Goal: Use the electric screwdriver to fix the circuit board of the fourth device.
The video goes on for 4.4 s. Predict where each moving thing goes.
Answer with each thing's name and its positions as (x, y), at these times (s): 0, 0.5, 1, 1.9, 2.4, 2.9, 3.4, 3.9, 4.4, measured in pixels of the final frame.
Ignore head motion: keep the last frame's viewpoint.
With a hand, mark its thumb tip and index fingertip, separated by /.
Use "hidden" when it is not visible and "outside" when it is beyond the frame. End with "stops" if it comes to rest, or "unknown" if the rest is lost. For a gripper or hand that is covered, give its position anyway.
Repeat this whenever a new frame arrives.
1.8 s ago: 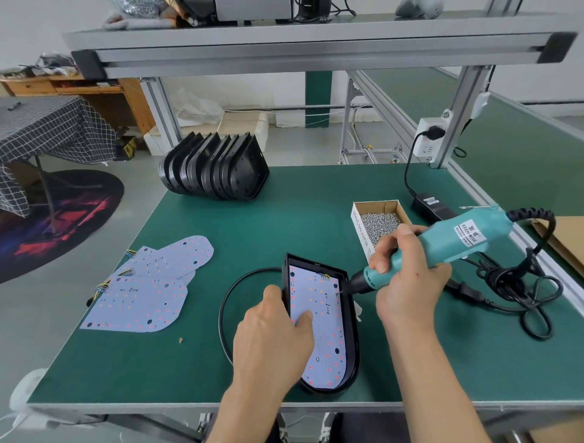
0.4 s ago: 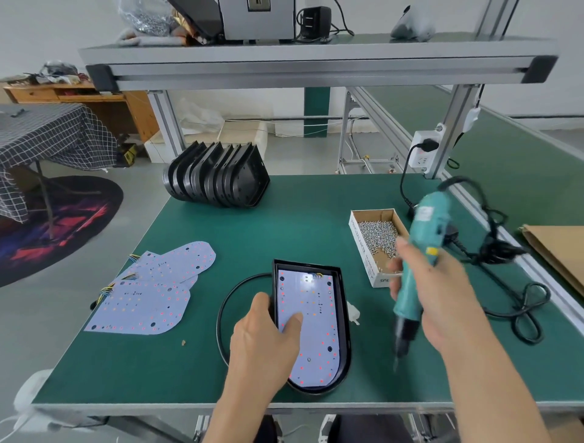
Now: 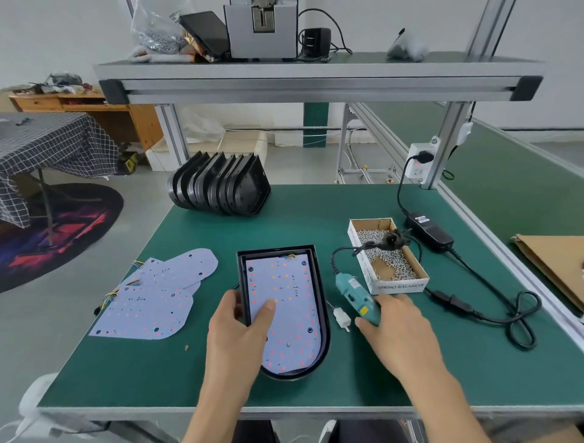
assembled black casing with circuit board: (284, 309) (270, 309) (266, 313) (417, 294) (545, 278) outside outside outside outside
left hand: (269, 302)/(264, 300) (259, 300)/(253, 299) (255, 302)/(249, 301) unknown
right hand: (357, 315)/(373, 308) (361, 300)/(375, 285) (321, 295)/(321, 290) unknown

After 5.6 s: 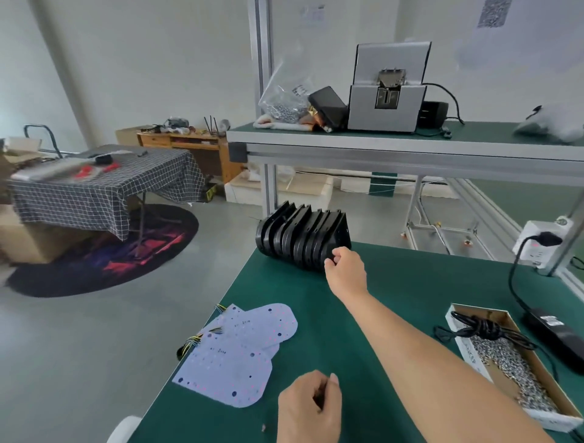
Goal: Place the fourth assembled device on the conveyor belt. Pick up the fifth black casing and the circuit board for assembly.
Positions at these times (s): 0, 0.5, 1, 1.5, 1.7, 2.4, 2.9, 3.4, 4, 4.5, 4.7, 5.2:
black plastic casing: (338, 239) (341, 241) (367, 267) (380, 384) (378, 391) (346, 395) stops
white circuit board with black cable: (224, 368) (224, 368) (224, 368) (224, 368) (224, 368) (224, 368) (232, 372) (215, 373) (223, 370) (233, 363) (240, 361) (204, 348)
left hand: (332, 380)/(320, 409) (334, 380)/(321, 407) (335, 377)/(321, 407) (331, 373)/(321, 404) (328, 375)/(329, 401) (188, 380)/(187, 367) (189, 380)/(191, 375) (148, 370)/(146, 347) (161, 343)/(162, 348) (184, 339)/(169, 327) (193, 341)/(177, 318) (184, 348)/(173, 333)
right hand: (330, 259)/(333, 252) (329, 261)/(332, 267) (353, 288)/(362, 297) outside outside (217, 334)/(222, 342) (208, 333)/(220, 335) (186, 327)/(196, 336) (201, 321)/(214, 328) (223, 312)/(238, 317) (231, 310)/(246, 316) (197, 293)/(201, 307)

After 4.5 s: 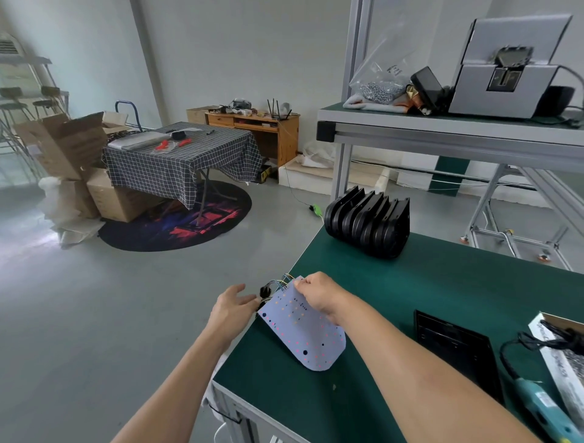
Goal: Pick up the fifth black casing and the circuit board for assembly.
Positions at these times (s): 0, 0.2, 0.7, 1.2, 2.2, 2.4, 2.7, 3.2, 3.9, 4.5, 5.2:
black plastic casing: (458, 354) (458, 354) (458, 354) (458, 354) (458, 354) (458, 354) (458, 354) (458, 354) (470, 388) (509, 421) (501, 383)
white circuit board with black cable: (304, 327) (308, 327) (278, 309) (250, 297) (403, 251) (446, 278) (442, 369) outside outside outside outside
left hand: (260, 298)/(245, 286) (267, 301)/(252, 280) (259, 306)/(249, 292) (230, 300)/(229, 304) (161, 294)/(165, 303) (173, 265)/(178, 293) (260, 239)/(262, 270) (441, 296)/(435, 312) (427, 359)/(419, 359) (465, 385)/(461, 373) (446, 353)/(445, 341)
right hand: (297, 281)/(313, 286) (304, 280)/(320, 287) (278, 259)/(282, 271) (249, 247)/(246, 257) (404, 201)/(402, 208) (452, 218)/(448, 229) (449, 277)/(428, 293) (426, 393)/(403, 393) (509, 344)/(507, 360) (521, 359)/(503, 357) (509, 390)/(540, 413)

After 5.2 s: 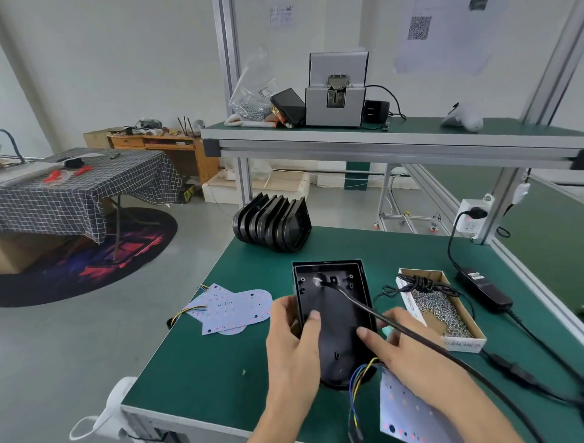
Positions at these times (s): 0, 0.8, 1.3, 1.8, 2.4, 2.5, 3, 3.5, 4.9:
black plastic casing: (335, 320) (419, 257) (397, 219) (358, 275) (333, 310) (331, 312) (331, 309) (340, 315) (361, 331)
white circuit board with black cable: (412, 411) (471, 383) (453, 310) (443, 365) (379, 387) (390, 386) (382, 385) (384, 396) (397, 404)
left hand: (314, 312)/(310, 303) (330, 321)/(316, 346) (353, 329)/(313, 333) (324, 262)/(328, 262) (313, 299)/(333, 304) (316, 309)/(325, 310) (317, 285)/(327, 295) (332, 291)/(339, 283) (341, 304)/(347, 299)
right hand: (358, 327)/(380, 337) (427, 286)/(408, 292) (412, 231)/(417, 257) (375, 272)/(398, 297) (352, 308)/(346, 341) (353, 305)/(353, 332) (357, 301)/(377, 324) (330, 286)/(341, 280) (348, 285)/(347, 287)

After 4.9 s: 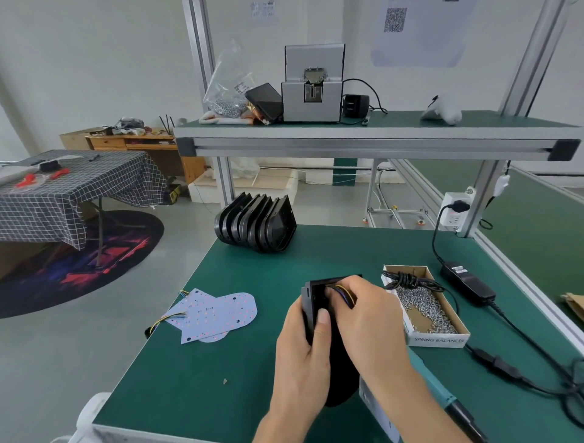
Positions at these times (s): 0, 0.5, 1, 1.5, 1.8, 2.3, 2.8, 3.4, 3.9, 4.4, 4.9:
black plastic casing: (334, 340) (338, 339) (338, 343) (339, 334) (348, 339) (342, 336) (320, 326) (343, 344) (336, 343) (340, 341) (345, 352)
white circuit board with black cable: (379, 409) (374, 403) (369, 397) (371, 386) (381, 385) (372, 392) (358, 393) (340, 340) (338, 345) (341, 337) (344, 352)
left hand: (321, 307)/(327, 301) (326, 309)/(331, 294) (331, 313)/(321, 277) (318, 300)/(327, 284) (318, 304)/(330, 306) (328, 302)/(328, 292) (303, 274)/(306, 301) (300, 277)/(332, 294) (294, 275)/(331, 293) (298, 271)/(335, 289) (325, 283)/(339, 300)
right hand: (328, 286)/(328, 289) (332, 294)/(333, 298) (327, 306)/(326, 323) (355, 285)/(343, 279) (363, 286)/(345, 284) (361, 288)/(345, 287) (333, 365)/(322, 338) (336, 295)/(341, 287) (335, 301)/(337, 288) (343, 295)/(345, 281) (346, 308)/(347, 290)

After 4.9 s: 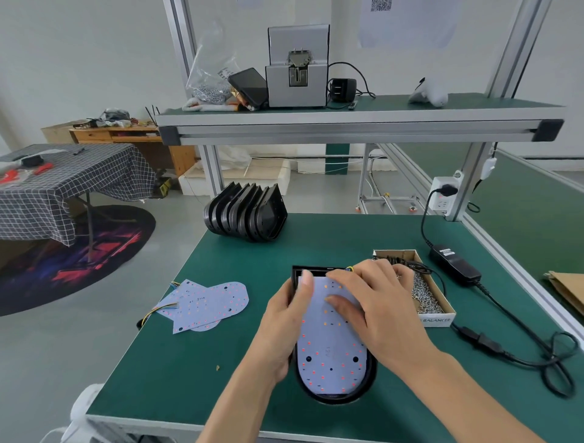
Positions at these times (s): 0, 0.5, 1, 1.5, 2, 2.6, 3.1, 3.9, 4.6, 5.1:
black plastic casing: (333, 334) (330, 333) (332, 338) (330, 344) (332, 347) (341, 349) (342, 352) (338, 356) (331, 353) (331, 359)
white circuit board with black cable: (332, 334) (330, 332) (334, 337) (330, 342) (333, 346) (340, 345) (342, 350) (338, 354) (331, 352) (332, 358)
left hand: (312, 268)/(327, 284) (324, 286)/(324, 284) (334, 297)/(318, 289) (330, 303)/(319, 295) (321, 302)/(317, 299) (334, 304)/(327, 296) (333, 294)/(334, 302) (330, 307)/(328, 309) (322, 297)/(322, 307) (325, 301)/(322, 312)
right hand: (334, 292)/(335, 275) (345, 290)/(346, 262) (343, 280)/(348, 278) (337, 291)/(332, 290) (338, 287)/(335, 288) (340, 290)/(336, 287) (343, 295)/(336, 291) (338, 299)/(334, 290) (337, 295)/(335, 281) (332, 300)/(333, 300)

